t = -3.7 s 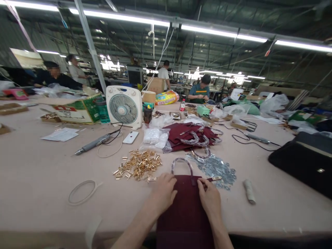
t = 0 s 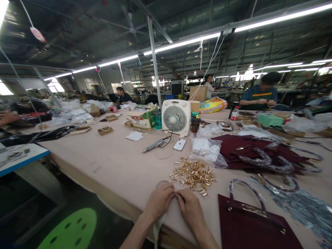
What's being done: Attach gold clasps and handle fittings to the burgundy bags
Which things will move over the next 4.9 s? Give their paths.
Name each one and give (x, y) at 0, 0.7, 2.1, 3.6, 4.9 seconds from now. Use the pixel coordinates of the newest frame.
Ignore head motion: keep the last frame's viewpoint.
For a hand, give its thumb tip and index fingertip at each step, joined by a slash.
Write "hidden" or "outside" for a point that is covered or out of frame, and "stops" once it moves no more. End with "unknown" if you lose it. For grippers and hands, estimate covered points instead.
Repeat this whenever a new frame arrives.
thin white tape roll: (163, 189) (164, 189) hidden (157, 186) (157, 186)
left hand: (174, 194)/(177, 195) (174, 196)/(179, 198) (163, 189)/(167, 181) (224, 195)/(229, 194) (225, 198)/(226, 191)
right hand: (179, 194)/(175, 196) (177, 196)/(174, 197) (238, 192)/(238, 194) (233, 194)/(231, 195) (230, 197)/(227, 187)

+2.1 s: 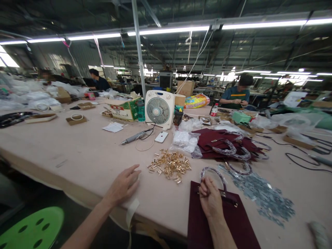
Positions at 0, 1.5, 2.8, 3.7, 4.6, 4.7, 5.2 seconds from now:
small gold clasp fitting: hidden (197, 179) (193, 181) (192, 185) (192, 180) stops
left hand: (138, 181)/(142, 173) (194, 182)/(198, 181) (194, 184)/(196, 178) (192, 185)/(195, 182) (191, 180)/(187, 178) (191, 181)/(188, 179) (193, 184)/(190, 181)
right hand: (206, 179)/(206, 180) (201, 180)/(200, 181) (198, 183)/(197, 175) unknown

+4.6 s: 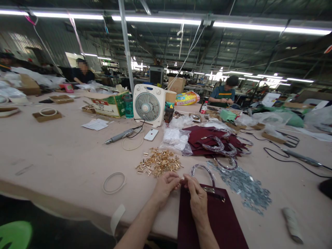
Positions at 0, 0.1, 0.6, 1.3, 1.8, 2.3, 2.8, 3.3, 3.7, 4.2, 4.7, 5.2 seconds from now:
left hand: (181, 180)/(178, 178) (182, 181)/(178, 179) (184, 185)/(180, 181) (184, 183)/(186, 178) (180, 179)/(182, 178) (178, 178)/(179, 175) (182, 181)/(181, 178) (183, 183)/(185, 178) (182, 183)/(184, 178) (183, 182)/(184, 178) (182, 182)/(184, 178) (184, 185)/(187, 180)
right hand: (189, 182)/(184, 177) (188, 182)/(184, 178) (187, 182)/(184, 182) (187, 182)/(184, 180) (184, 184)/(183, 180) (182, 184)/(182, 180) (185, 182)/(183, 181) (188, 181)/(185, 183) (185, 183)/(184, 182) (186, 183)/(185, 183) stops

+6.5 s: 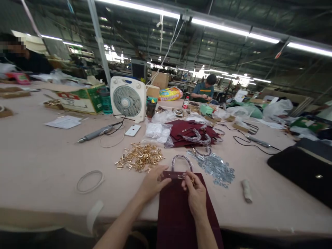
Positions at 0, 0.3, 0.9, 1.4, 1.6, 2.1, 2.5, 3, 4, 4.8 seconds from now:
burgundy bag panel with handle: (184, 211) (181, 214) (185, 219) (188, 220) (187, 216) (187, 216) (187, 215) (186, 210) (186, 210) (185, 206)
small gold clasp fitting: (187, 178) (194, 188) (188, 177) (191, 174) (191, 176) (188, 178) (188, 178) (187, 176) stops
left hand: (169, 179)/(169, 168) (176, 185)/(173, 173) (166, 171)/(170, 172) (173, 177)/(180, 179) (172, 178)/(182, 181) (172, 178)/(181, 179) stops
right hand: (186, 177)/(185, 172) (194, 188)/(192, 178) (189, 180)/(187, 173) (193, 180)/(190, 171) (193, 181)/(189, 174) (191, 182)/(186, 174) (192, 183)/(187, 174) (191, 183)/(185, 176) stops

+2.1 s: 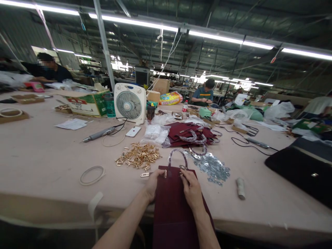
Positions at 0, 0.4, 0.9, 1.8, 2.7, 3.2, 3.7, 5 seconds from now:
burgundy bag panel with handle: (178, 206) (178, 205) (177, 201) (177, 201) (177, 199) (176, 195) stops

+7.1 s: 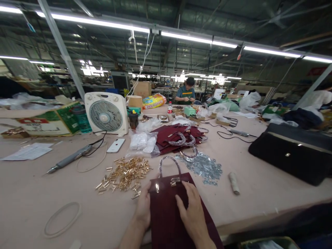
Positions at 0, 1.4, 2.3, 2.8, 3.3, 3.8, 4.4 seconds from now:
burgundy bag panel with handle: (177, 213) (176, 214) (196, 213) (203, 202) (191, 207) (177, 212) (176, 220)
left hand: (156, 183)/(161, 175) (154, 184)/(159, 172) (153, 202)/(162, 176) (156, 191)/(166, 182) (146, 192)/(163, 181) (153, 183)/(158, 176) (152, 194)/(154, 187)
right hand: (178, 197)/(182, 183) (183, 192)/(185, 181) (168, 215)/(168, 184) (209, 193)/(211, 167) unknown

